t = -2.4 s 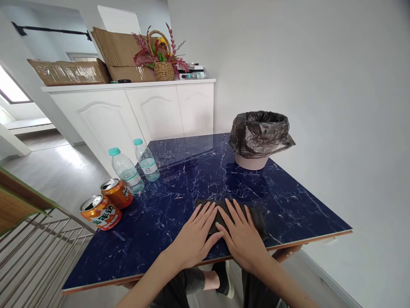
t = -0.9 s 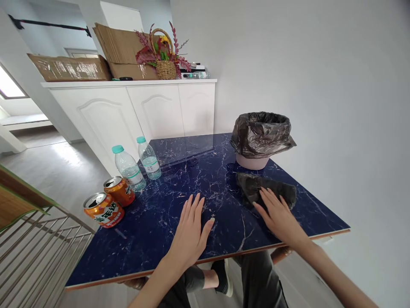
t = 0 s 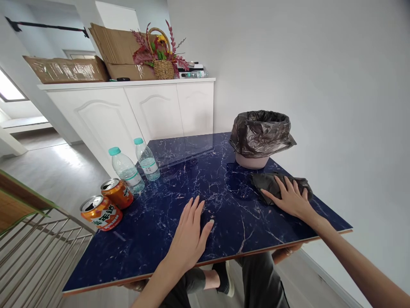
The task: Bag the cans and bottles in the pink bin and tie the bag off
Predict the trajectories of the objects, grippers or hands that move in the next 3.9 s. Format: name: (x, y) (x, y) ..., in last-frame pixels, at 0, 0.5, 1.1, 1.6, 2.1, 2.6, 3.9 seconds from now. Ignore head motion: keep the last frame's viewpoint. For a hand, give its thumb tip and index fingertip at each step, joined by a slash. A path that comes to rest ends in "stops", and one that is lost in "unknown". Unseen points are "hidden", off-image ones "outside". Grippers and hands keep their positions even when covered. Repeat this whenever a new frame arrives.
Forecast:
pink bin: (254, 156) (254, 156) (254, 156) (254, 156) (250, 153) (247, 154) (205, 192)
black bin liner bag: (262, 133) (262, 133) (262, 133) (262, 133) (254, 133) (250, 135) (203, 181)
right hand: (266, 189)/(276, 176) (262, 191)/(266, 177) (260, 201)/(261, 186) (247, 215)/(236, 198) (259, 136)/(267, 119) (248, 131)/(263, 127) (256, 187)/(254, 179)

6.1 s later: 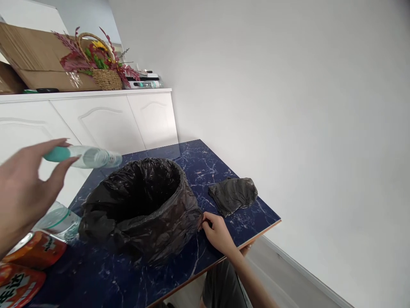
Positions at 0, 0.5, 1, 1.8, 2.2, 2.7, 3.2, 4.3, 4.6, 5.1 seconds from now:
clear water bottle with teal cap: (59, 222) (59, 222) (59, 222) (59, 222) (49, 223) (85, 209) (130, 192) (154, 221) stops
orange soda can: (38, 249) (38, 249) (38, 249) (38, 249) (38, 249) (38, 249) (38, 249) (38, 249) (51, 251) (15, 192)

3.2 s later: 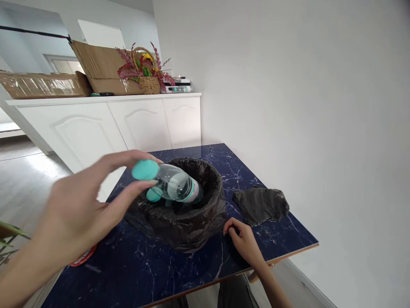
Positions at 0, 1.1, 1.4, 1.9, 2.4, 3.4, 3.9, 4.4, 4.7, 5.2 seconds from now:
clear water bottle with teal cap: (172, 181) (187, 212) (187, 212) (187, 212) (187, 212) (187, 212) hidden hidden hidden hidden
orange soda can: (97, 222) (97, 222) (103, 221) (90, 170) (189, 190) (188, 193) hidden hidden hidden hidden
orange soda can with green lettering: (83, 256) (83, 256) (83, 256) (83, 256) (83, 256) (158, 199) (183, 180) (193, 195) stops
left hand: (155, 181)/(152, 160) (101, 214)/(93, 212) (103, 213)/(101, 204) (95, 177)/(74, 160) (164, 180)/(155, 158) unknown

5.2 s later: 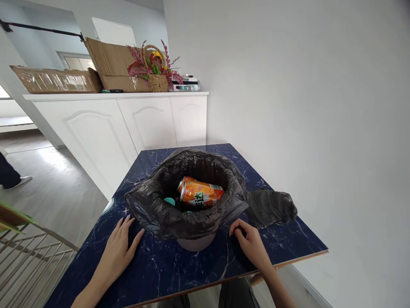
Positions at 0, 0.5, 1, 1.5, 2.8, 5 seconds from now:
black bin liner bag: (189, 198) (189, 198) (189, 198) (191, 198) (196, 165) outside
orange soda can with green lettering: (201, 192) (201, 192) (201, 192) (201, 192) (208, 177) (101, 258)
right hand: (237, 230)/(231, 236) (236, 231)/(232, 235) (236, 231)/(232, 236) (240, 205)/(234, 211) (238, 129)/(245, 128) (165, 199)/(174, 208)

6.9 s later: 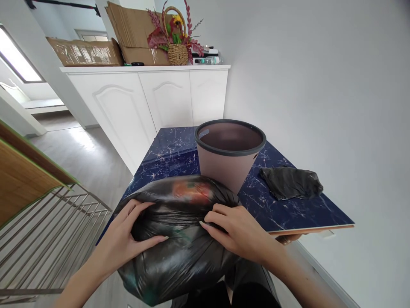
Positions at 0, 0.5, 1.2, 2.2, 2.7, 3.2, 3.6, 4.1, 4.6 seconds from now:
black bin liner bag: (179, 237) (183, 235) (181, 235) (177, 233) (181, 236) (183, 240) (187, 240) (187, 241) (190, 239)
left hand: (161, 232)/(155, 204) (166, 231)/(159, 205) (166, 229)/(161, 203) (165, 213)/(178, 192) (187, 245)/(203, 202) unknown
right hand: (204, 225)/(209, 230) (204, 224)/(208, 230) (203, 225)/(209, 230) (196, 187)/(195, 180) (172, 253)/(164, 222) (168, 203)/(155, 224) (176, 192)/(162, 211) (194, 223)/(189, 238) (196, 204)/(177, 188)

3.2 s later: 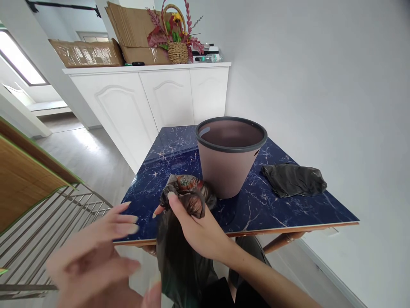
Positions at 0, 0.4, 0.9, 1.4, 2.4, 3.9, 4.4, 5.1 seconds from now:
black bin liner bag: (184, 235) (188, 235) (188, 237) (191, 235) (194, 229) (193, 232) (225, 255) (297, 155)
right hand: (168, 199)/(156, 220) (176, 188)/(163, 207) (195, 220)/(189, 234) (196, 201)/(177, 185) (231, 211)/(216, 207) (204, 221)/(200, 216) (249, 242)/(247, 247) (314, 138)/(314, 138)

